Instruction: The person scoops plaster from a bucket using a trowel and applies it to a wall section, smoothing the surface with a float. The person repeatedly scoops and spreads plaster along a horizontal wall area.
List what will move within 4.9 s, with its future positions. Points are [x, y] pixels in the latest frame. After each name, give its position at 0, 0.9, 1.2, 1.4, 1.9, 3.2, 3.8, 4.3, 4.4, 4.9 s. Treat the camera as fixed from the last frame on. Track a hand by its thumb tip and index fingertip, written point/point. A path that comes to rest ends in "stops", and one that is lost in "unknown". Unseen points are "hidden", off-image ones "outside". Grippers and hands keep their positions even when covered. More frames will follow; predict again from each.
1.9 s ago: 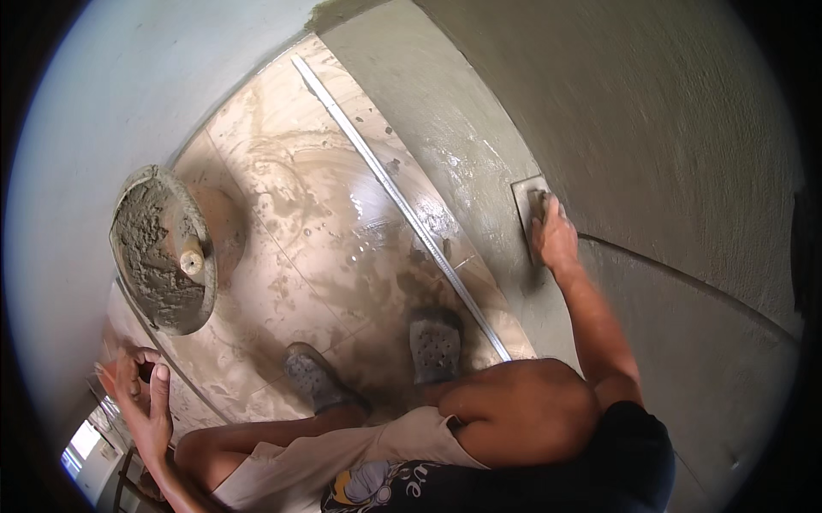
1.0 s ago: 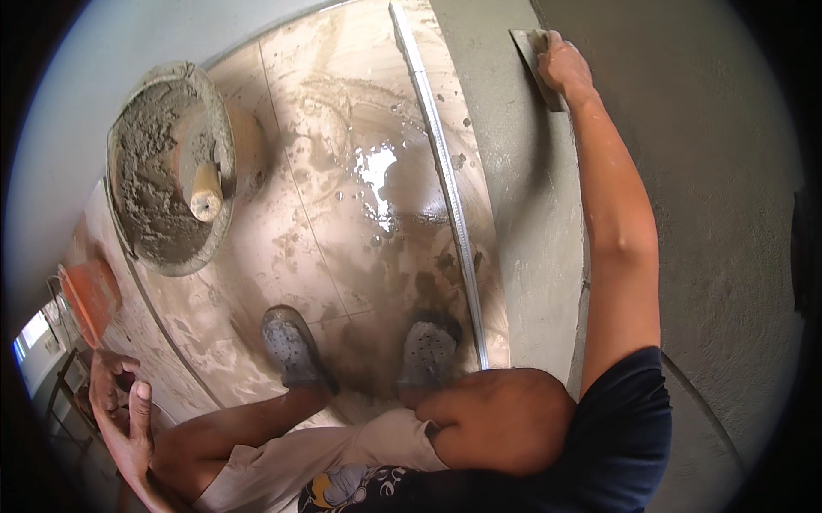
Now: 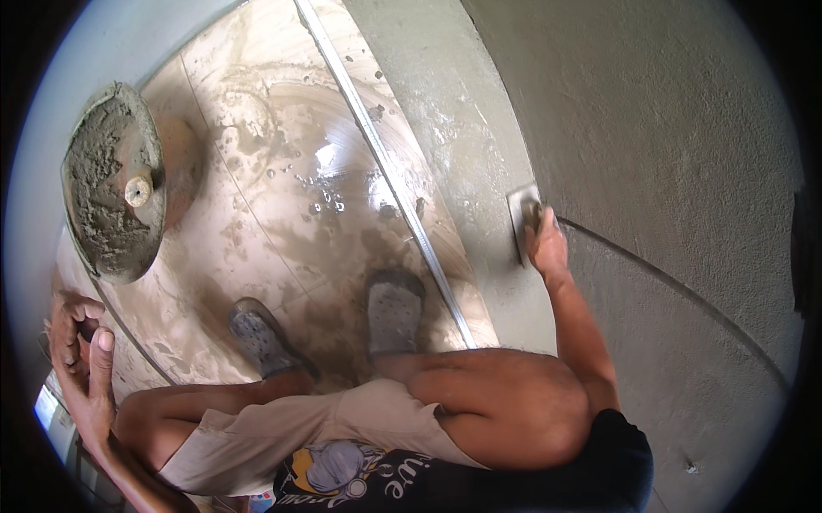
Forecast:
rectangular plastering float: [524, 223] [411, 27] [449, 105] [476, 157] [483, 169] [503, 230] [451, 74] [437, 71] [451, 96] [317, 174]
left hand: [102, 328]/[93, 325] [116, 391]/[108, 388] [111, 364]/[98, 360] [116, 342]/[100, 334] [117, 333]/[102, 325] [100, 312]/[89, 304] [97, 309]/[90, 309] [86, 309]/[83, 311] [85, 296]/[82, 298] [41, 204]/[43, 210]
right hand: [531, 228]/[544, 210] [421, 19]/[404, 14] [456, 98]/[442, 94] [479, 158]/[468, 149] [491, 183]/[477, 161] [501, 248]/[489, 230] [445, 71]/[469, 47] [434, 55]/[464, 47] [447, 81]/[478, 70] [309, 194]/[304, 149]

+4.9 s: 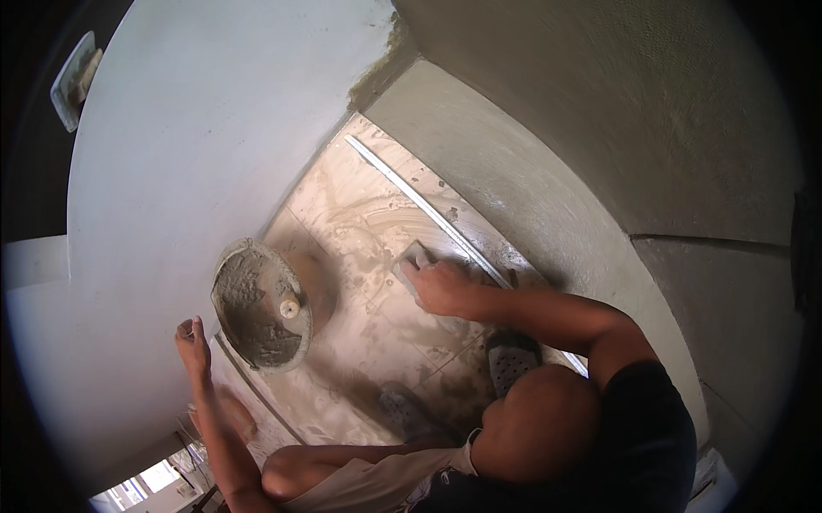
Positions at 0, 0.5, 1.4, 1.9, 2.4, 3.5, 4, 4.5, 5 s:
rectangular plastering float: [426, 274] [441, 295] stops
plaster-coated bucket: [270, 303] [281, 295] [296, 294] [306, 281] [307, 278] [314, 275] [307, 279] stops
wooden-handled trowel: [289, 304] [289, 304] [358, 263] [378, 274] [521, 185] [507, 184] [496, 183] [487, 169] [499, 177]
left hand: [194, 317]/[195, 322] [225, 313]/[231, 317] [251, 283]/[244, 294] [258, 274]/[247, 286] [236, 284]/[234, 296] [232, 281]/[228, 292] stops
right hand: [425, 291]/[412, 258] [359, 273]/[360, 251] [382, 255]/[383, 249] [387, 278]/[399, 275] [527, 204]/[529, 193] [500, 180]/[500, 186] [494, 165]/[497, 175] [485, 155]/[482, 165] [494, 167]/[503, 164]

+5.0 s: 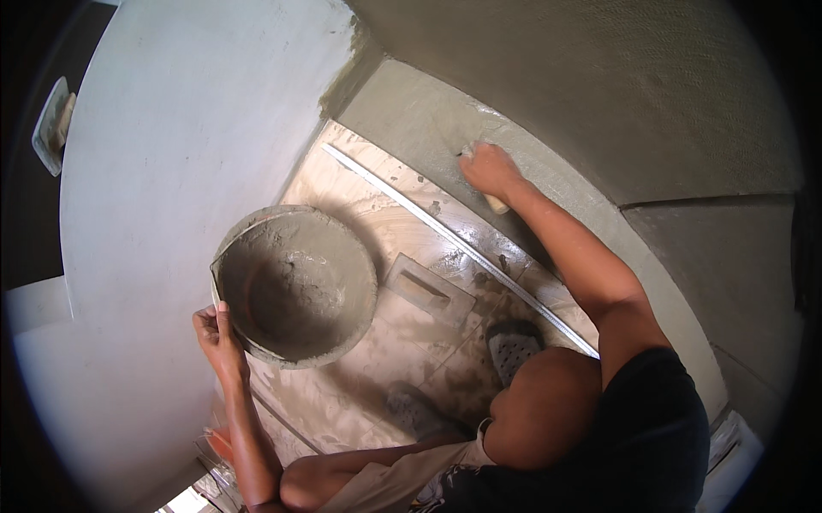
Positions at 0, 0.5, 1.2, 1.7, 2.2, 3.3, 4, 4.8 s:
wooden-handled trowel: [475, 164] [485, 111] [486, 110] [456, 163] [427, 134] [524, 202] [491, 169] [442, 235]
right hand: [470, 156]/[479, 152] [491, 140]/[495, 134] [493, 128]/[499, 129] [451, 147]/[455, 163] [420, 124]/[423, 143] [516, 194]/[525, 212] [484, 160]/[493, 161] [458, 254]/[463, 247]

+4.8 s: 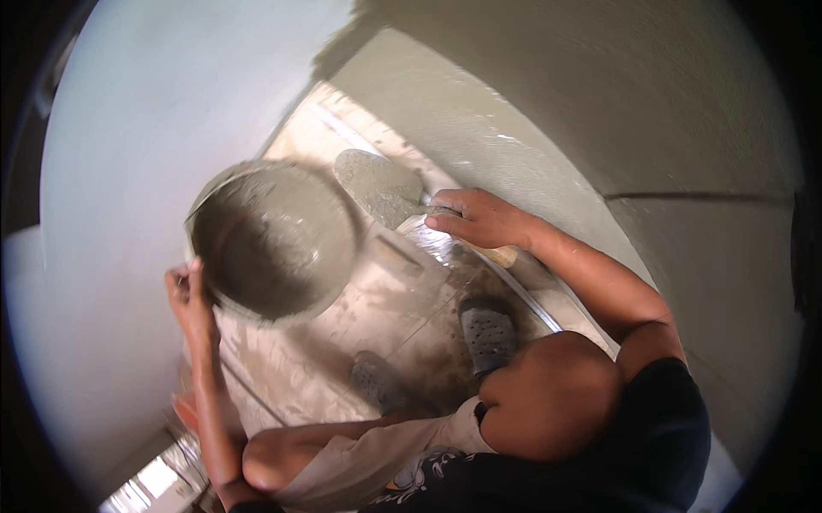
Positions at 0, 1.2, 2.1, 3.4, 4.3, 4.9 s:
rectangular plastering float: [405, 260] [405, 260] [405, 260] [391, 251] [392, 69] [405, 81]
plaster-coated bucket: [274, 242] [272, 248] [259, 251] [238, 277] stops
wooden-handled trowel: [417, 206] [445, 193] [519, 154] [248, 260] stops
left hand: [193, 262]/[191, 273] [193, 267]/[192, 278] [182, 276]/[185, 286] [193, 309]/[197, 317] [232, 419]/[229, 406] [230, 410]/[230, 400]
right hand: [435, 222]/[440, 217] [457, 219]/[457, 206] [519, 155]/[524, 162] [389, 270]/[395, 243] [390, 69]/[387, 72] [404, 77]/[403, 79]

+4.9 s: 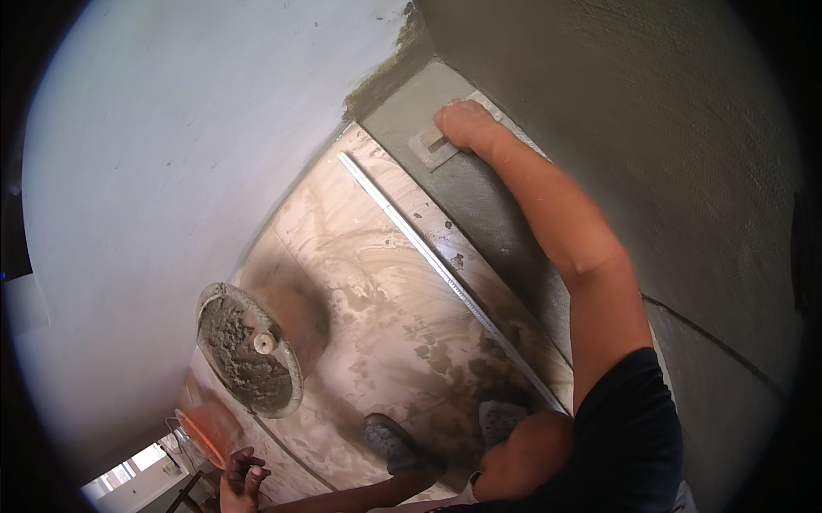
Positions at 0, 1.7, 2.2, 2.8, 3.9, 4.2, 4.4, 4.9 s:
rectangular plastering float: [452, 132] [551, 254] [469, 161] [598, 317] [502, 183] [544, 235] [570, 269] [610, 332]
left hand: [250, 470]/[248, 456] [260, 477]/[249, 451] [265, 498]/[253, 477] [263, 477]/[245, 446] [252, 481]/[249, 464] [244, 467]/[229, 443] [227, 444]/[212, 416] [215, 414]/[202, 385]
right hand: [451, 126]/[449, 126] [576, 263]/[558, 246] [484, 151]/[466, 145] [609, 324]/[593, 310] [501, 179]/[497, 179] [545, 228]/[538, 224] [573, 267]/[566, 262] [613, 338]/[606, 327]

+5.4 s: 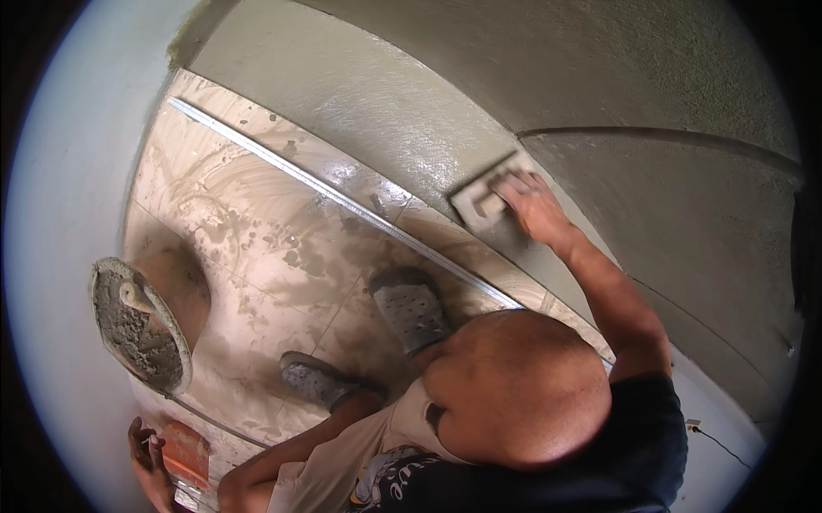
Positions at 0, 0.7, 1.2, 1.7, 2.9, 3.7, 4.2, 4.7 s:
rectangular plastering float: [495, 192] [471, 176] [552, 232] [503, 183] [504, 196] [565, 253] [522, 213] [516, 231]
left hand: [149, 435]/[136, 418] [153, 432]/[140, 415] [91, 357]/[77, 328] [466, 271]/[460, 117] [504, 488]/[503, 473] [526, 470]/[528, 455] [531, 483]/[525, 464] [525, 495]/[528, 467]
right hand: [513, 199]/[497, 186] [478, 184]/[461, 173] [563, 244]/[551, 229] [511, 186]/[523, 159] [500, 189]/[521, 187] [569, 249]/[581, 253] [521, 207]/[540, 211] [519, 244]/[528, 229]

